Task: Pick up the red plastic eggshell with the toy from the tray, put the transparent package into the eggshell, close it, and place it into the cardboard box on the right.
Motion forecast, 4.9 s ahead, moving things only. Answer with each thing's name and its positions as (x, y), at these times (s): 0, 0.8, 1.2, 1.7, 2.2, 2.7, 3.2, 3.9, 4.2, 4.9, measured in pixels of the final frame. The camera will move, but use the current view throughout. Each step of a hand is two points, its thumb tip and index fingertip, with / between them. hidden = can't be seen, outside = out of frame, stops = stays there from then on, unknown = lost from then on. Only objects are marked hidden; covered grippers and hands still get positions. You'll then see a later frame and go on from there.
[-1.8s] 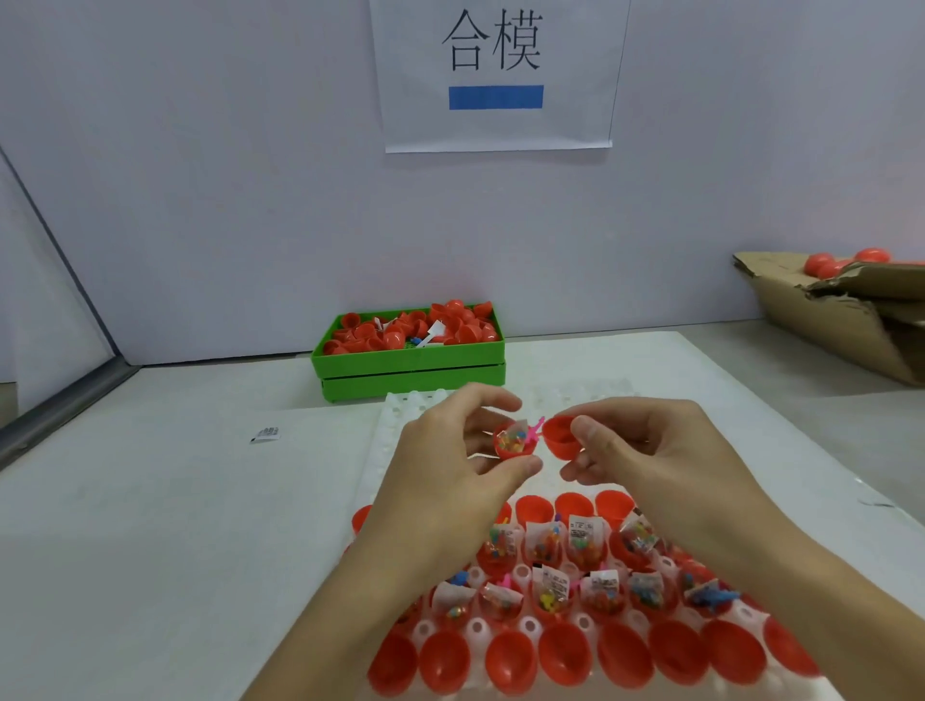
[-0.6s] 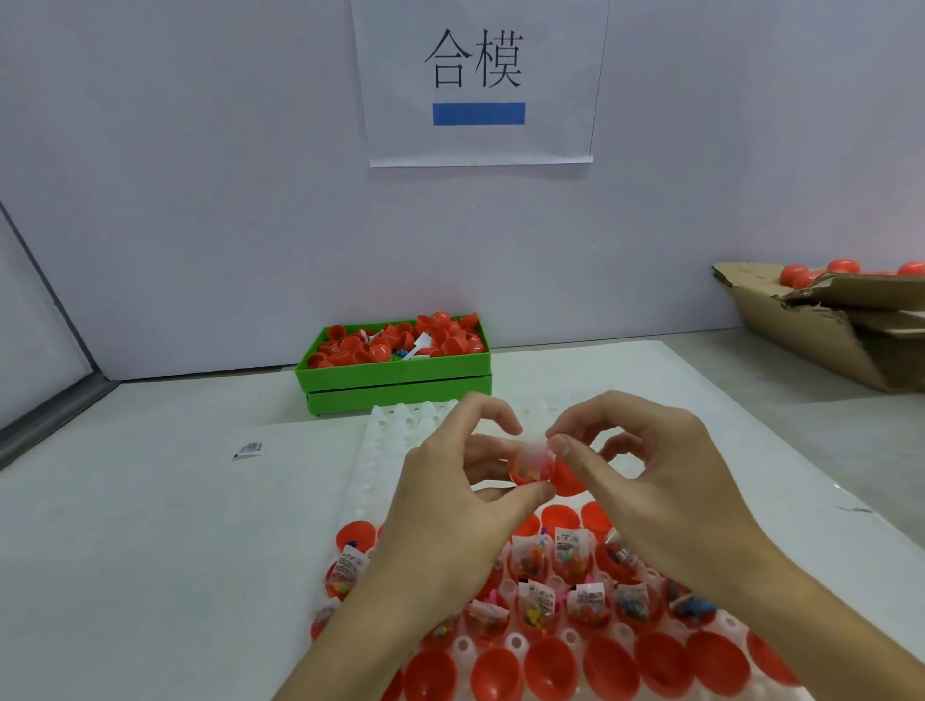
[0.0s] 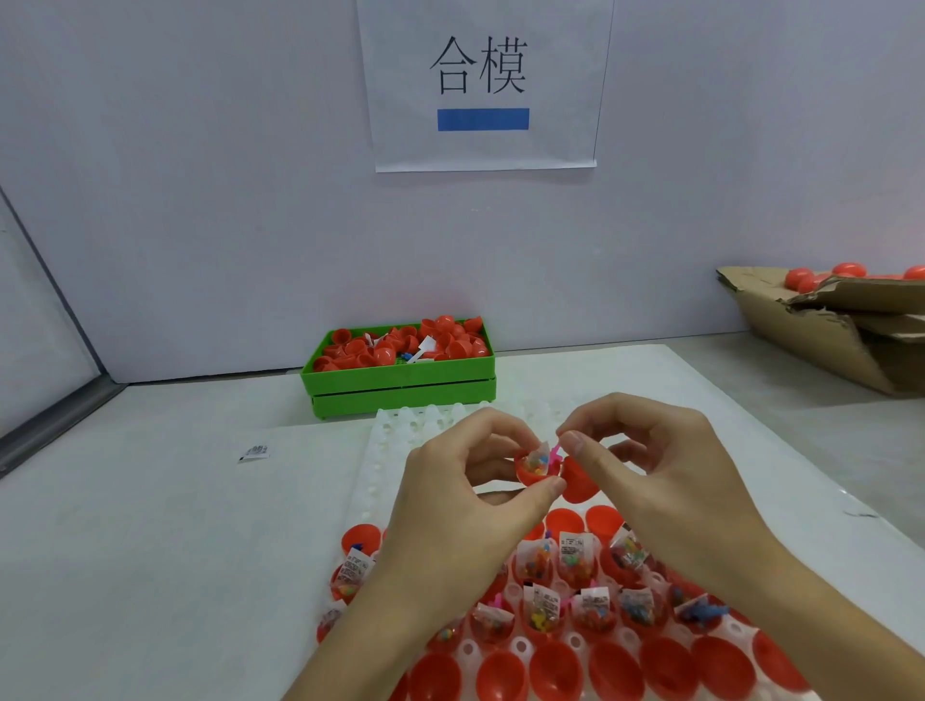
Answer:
red plastic eggshell with toy packet: (558, 473) (550, 445) (553, 457) (551, 453) (551, 446) (542, 450) (542, 460) (548, 467) (540, 452) (551, 446)
left hand: (569, 482)/(549, 453) (554, 470)/(534, 413) (553, 485)/(555, 432) (553, 482)/(550, 427) (560, 476)/(550, 414) (540, 476)/(547, 412) (537, 475)/(553, 427) (517, 470)/(550, 430) (556, 468)/(554, 432) (566, 452)/(583, 415)
right hand: (563, 435)/(559, 443) (576, 457)/(552, 420) (567, 487)/(556, 425) (563, 475)/(549, 431) (566, 462)/(549, 414) (563, 475)/(549, 420) (559, 464)/(546, 432) (566, 470)/(544, 442) (529, 470)/(517, 419) (557, 465)/(528, 422)

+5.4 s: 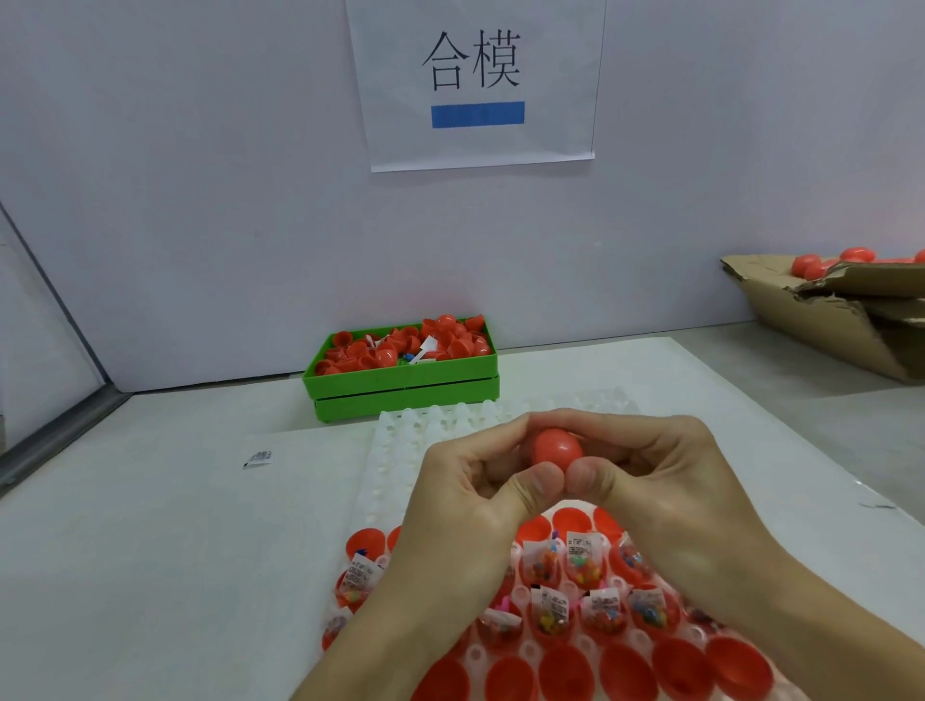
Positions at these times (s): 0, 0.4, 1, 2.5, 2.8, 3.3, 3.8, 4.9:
red plastic eggshell with toy packet: (556, 449) (549, 447) (553, 436) (534, 465) (525, 463) (547, 450) (801, 135) hidden
left hand: (573, 457)/(586, 419) (560, 443)/(566, 430) (561, 461)/(549, 412) (569, 487)/(555, 448) (562, 479)/(542, 441) (499, 448)/(416, 329) (455, 415)/(436, 381) (406, 463)/(420, 472)
right hand: (566, 477)/(536, 419) (537, 486)/(522, 401) (583, 434)/(554, 415) (526, 483)/(531, 438) (520, 489)/(518, 441) (546, 450)/(536, 427) (753, 150)/(721, 199) (685, 414)/(655, 418)

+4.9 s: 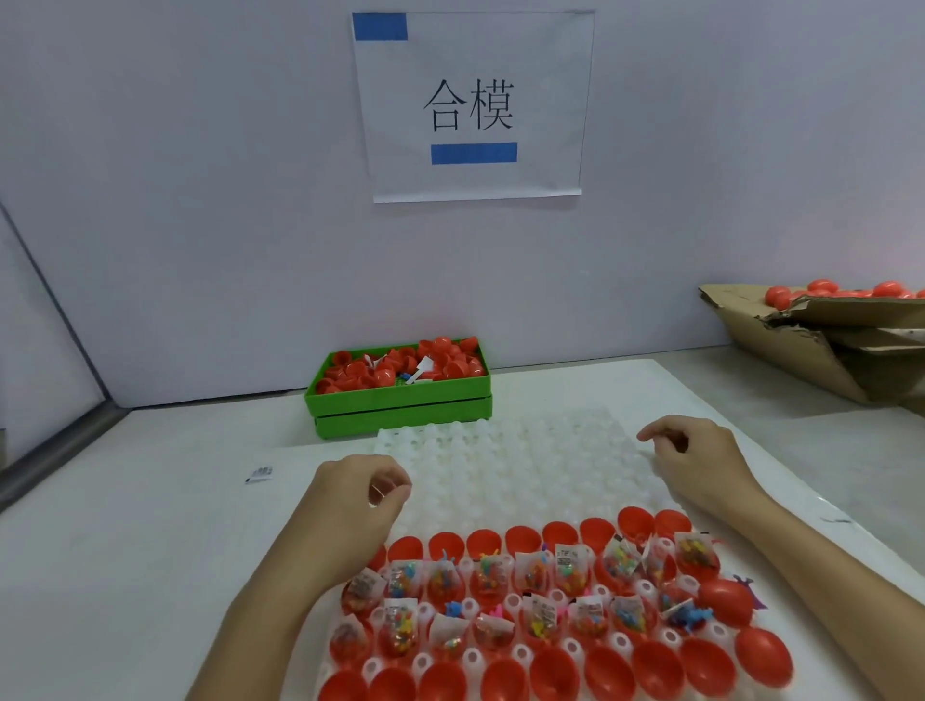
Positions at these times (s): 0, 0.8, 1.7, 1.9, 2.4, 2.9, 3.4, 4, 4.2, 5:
red plastic eggshell with toy packet: (689, 543) (689, 543) (632, 496) (560, 503) (520, 493) (527, 495) (532, 495) (545, 492) stops
left hand: (406, 481)/(419, 489) (423, 479)/(434, 487) (522, 504)/(530, 483) (580, 568)/(546, 455) (551, 517)/(534, 494) (544, 517)/(542, 480) (540, 516)/(549, 457) (542, 514)/(547, 472) (542, 517)/(547, 478) (544, 521)/(541, 479)
right hand: (665, 435)/(637, 438) (628, 489)/(630, 495) (623, 470)/(639, 489) (585, 486)/(589, 504) (529, 525)/(521, 480) (539, 482)/(535, 482) (543, 460)/(532, 477) (548, 452)/(544, 457) (561, 444)/(553, 450) (546, 465)/(539, 474)

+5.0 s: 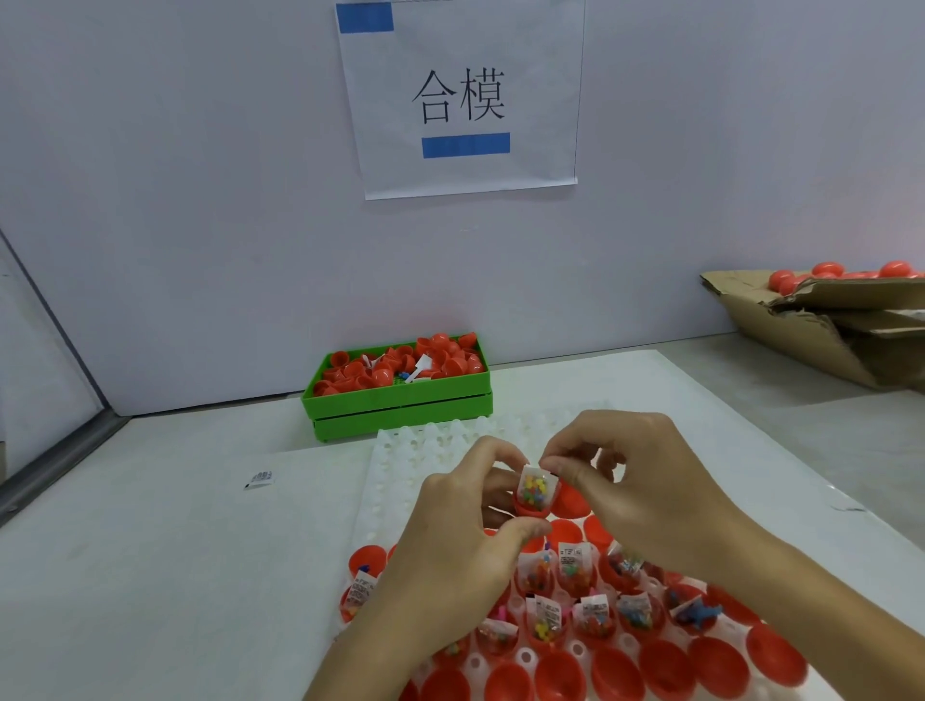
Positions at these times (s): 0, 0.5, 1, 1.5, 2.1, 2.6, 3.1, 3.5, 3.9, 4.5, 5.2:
red plastic eggshell with toy packet: (548, 496) (541, 500) (537, 489) (533, 457) (539, 461) (542, 473) (540, 468) (540, 462) (542, 472) (529, 458) (528, 456)
left hand: (546, 519)/(541, 477) (546, 516)/(547, 474) (535, 506)/(542, 467) (528, 481)/(506, 432) (532, 485)/(542, 446) (522, 467)/(537, 466) (520, 463)/(533, 447) (530, 468)/(549, 470) (536, 478)/(548, 454) (527, 470)/(519, 437) (534, 471)/(530, 429)
right hand: (546, 462)/(540, 471) (532, 484)/(526, 482) (532, 463)/(530, 471) (536, 488)/(514, 438) (546, 492)/(528, 450) (539, 506)/(512, 464) (533, 491)/(519, 447) (541, 486)/(520, 446) (531, 497)/(510, 461) (538, 480)/(524, 432) (528, 476)/(519, 435)

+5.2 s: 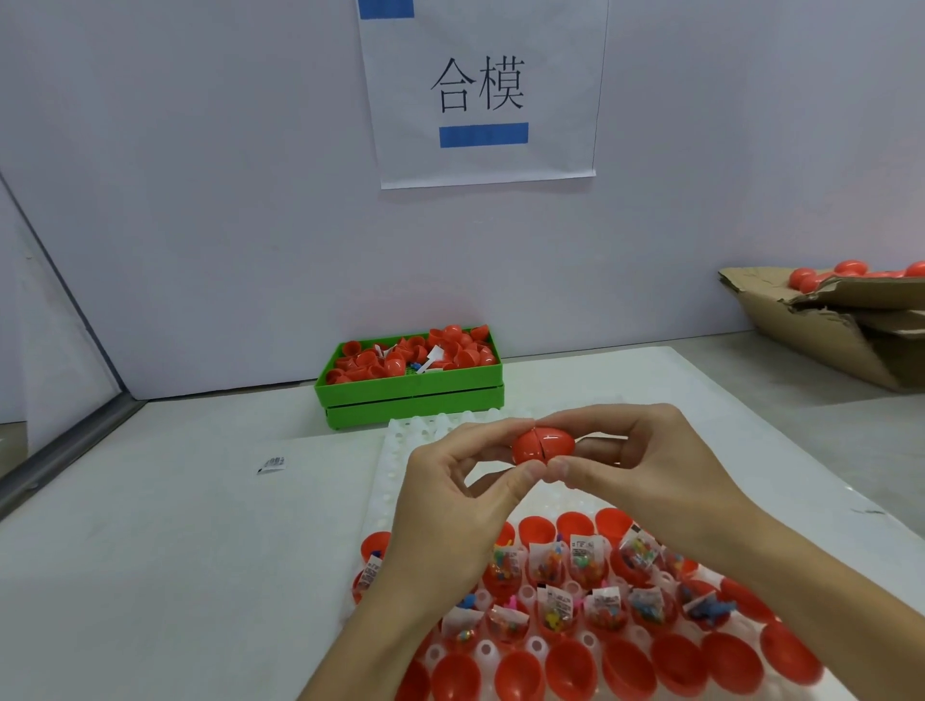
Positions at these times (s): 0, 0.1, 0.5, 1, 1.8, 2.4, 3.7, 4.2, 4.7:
red plastic eggshell with toy packet: (543, 447) (544, 447) (543, 444) (545, 450) (545, 450) (544, 467) (549, 448) (551, 457) (551, 448)
left hand: (550, 462)/(546, 419) (548, 464)/(544, 421) (542, 458)/(534, 412) (551, 468)/(548, 421) (551, 470)/(544, 417) (514, 474)/(537, 436) (564, 461)/(550, 415) (556, 462)/(576, 435) (551, 432)/(570, 411)
right hand: (543, 467)/(535, 426) (544, 470)/(538, 428) (549, 470)/(541, 422) (546, 468)/(535, 427) (551, 464)/(545, 429) (559, 469)/(532, 443) (549, 446)/(514, 430) (548, 463)/(506, 442) (558, 459)/(523, 414)

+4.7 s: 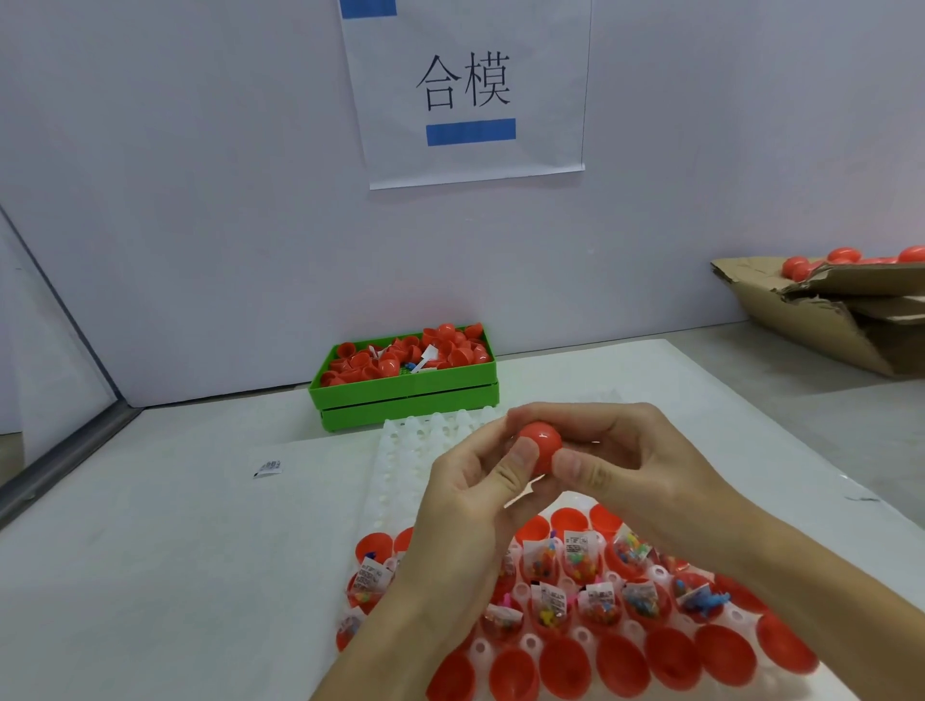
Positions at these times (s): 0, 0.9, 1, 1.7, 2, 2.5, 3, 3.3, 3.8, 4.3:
red plastic eggshell with toy packet: (539, 445) (534, 446) (534, 445) (536, 452) (530, 462) (475, 414) (488, 418) (540, 439) (540, 444) (542, 449)
left hand: (538, 429)/(559, 407) (536, 457)/(543, 427) (536, 457)/(542, 425) (541, 462)/(548, 424) (516, 473)/(533, 438) (452, 408)/(485, 406) (473, 413)/(506, 419) (531, 436)/(566, 450) (531, 438)/(569, 464) (551, 473)/(558, 398)
right hand: (546, 456)/(511, 412) (536, 458)/(522, 438) (536, 458)/(523, 437) (548, 455)/(529, 431) (557, 462)/(524, 442) (566, 415)/(546, 364) (555, 430)/(539, 386) (537, 467)/(522, 397) (547, 464)/(519, 411) (554, 420)/(496, 445)

